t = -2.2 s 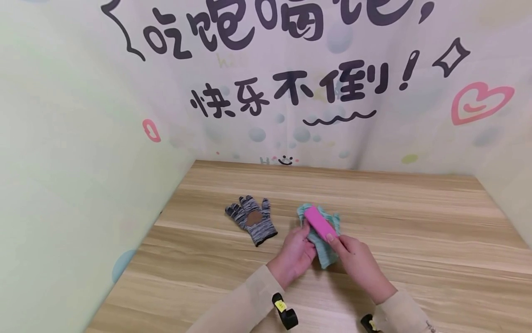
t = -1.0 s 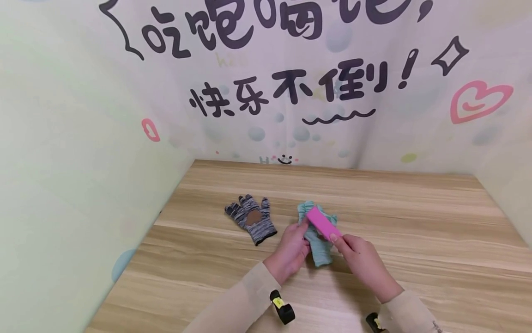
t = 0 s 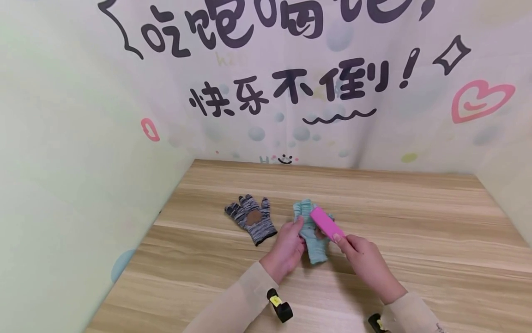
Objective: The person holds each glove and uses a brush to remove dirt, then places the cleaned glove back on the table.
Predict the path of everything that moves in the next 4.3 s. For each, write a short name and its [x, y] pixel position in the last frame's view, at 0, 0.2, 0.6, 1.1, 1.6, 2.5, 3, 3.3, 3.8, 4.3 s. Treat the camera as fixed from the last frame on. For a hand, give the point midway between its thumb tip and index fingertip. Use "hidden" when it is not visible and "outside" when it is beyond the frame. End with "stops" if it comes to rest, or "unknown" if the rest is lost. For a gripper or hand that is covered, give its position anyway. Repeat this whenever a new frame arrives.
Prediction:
right hand: [337, 244] [337, 243] [335, 237] [326, 237] [332, 241] [333, 243] [336, 237] [324, 229] [324, 236] [328, 240]

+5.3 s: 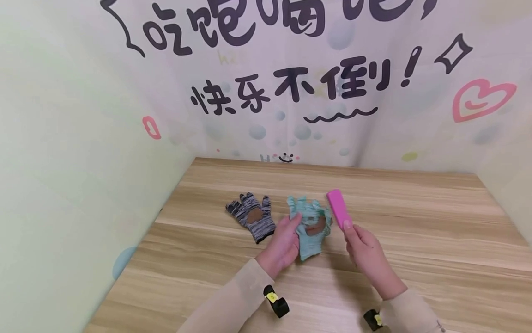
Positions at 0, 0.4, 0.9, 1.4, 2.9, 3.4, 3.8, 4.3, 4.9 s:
pink brush: [343, 218] [328, 223] [323, 228] [325, 231] [328, 231] [326, 226] [325, 230] [327, 233] [328, 234]
left hand: [302, 210] [307, 213] [306, 214] [303, 212] [307, 213] [313, 215] [311, 216] [308, 215] [305, 215]
right hand: [342, 233] [329, 233] [326, 239] [328, 243] [329, 241] [325, 232] [328, 240] [329, 244] [332, 246]

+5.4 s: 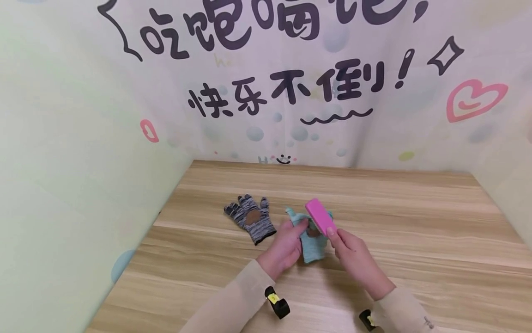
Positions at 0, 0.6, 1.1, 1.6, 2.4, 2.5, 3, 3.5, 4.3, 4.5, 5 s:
pink brush: [326, 225] [321, 233] [321, 236] [322, 238] [335, 226] [334, 225] [330, 224] [329, 226] [333, 231] [334, 232] [336, 226]
left hand: [310, 217] [310, 217] [307, 217] [301, 216] [304, 216] [306, 217] [312, 218] [309, 216] [302, 214] stops
right hand: [327, 235] [323, 244] [325, 247] [325, 247] [337, 238] [336, 237] [332, 236] [332, 239] [333, 240] [334, 239] [338, 239]

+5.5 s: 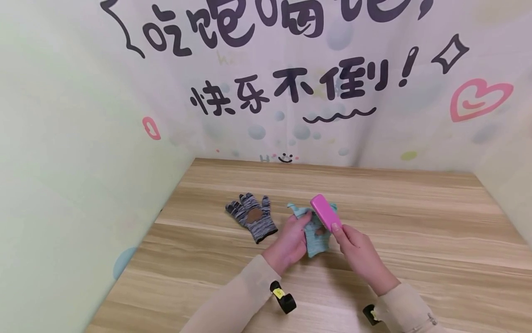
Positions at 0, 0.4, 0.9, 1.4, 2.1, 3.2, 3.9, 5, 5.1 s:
teal knit glove: [316, 228] [317, 226] [315, 224] [313, 223] [312, 223] [300, 211] [298, 207] [305, 207] [306, 206]
pink brush: [331, 221] [335, 220] [337, 222] [344, 225] [351, 224] stops
left hand: [314, 210] [313, 206] [308, 206] [308, 205] [303, 205] [296, 197] [294, 195] [295, 199] [296, 200]
right hand: [333, 232] [335, 229] [338, 231] [345, 234] [352, 233] [353, 236] stops

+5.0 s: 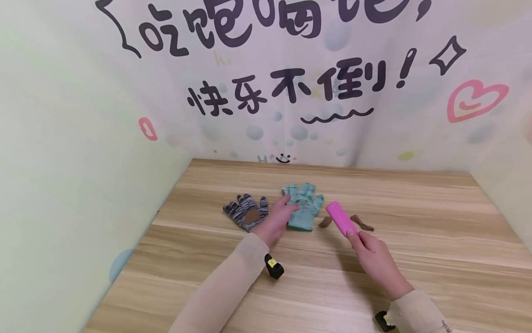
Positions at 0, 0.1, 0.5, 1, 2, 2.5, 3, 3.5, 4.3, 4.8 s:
dark gray striped glove: [251, 217] [251, 217] [251, 217] [251, 217] [253, 219] [253, 219] [250, 218] [247, 220] [258, 224] [267, 218]
left hand: [293, 200] [294, 200] [292, 202] [274, 212] [237, 217] [240, 221] [236, 214] [233, 212] [249, 212] [256, 206]

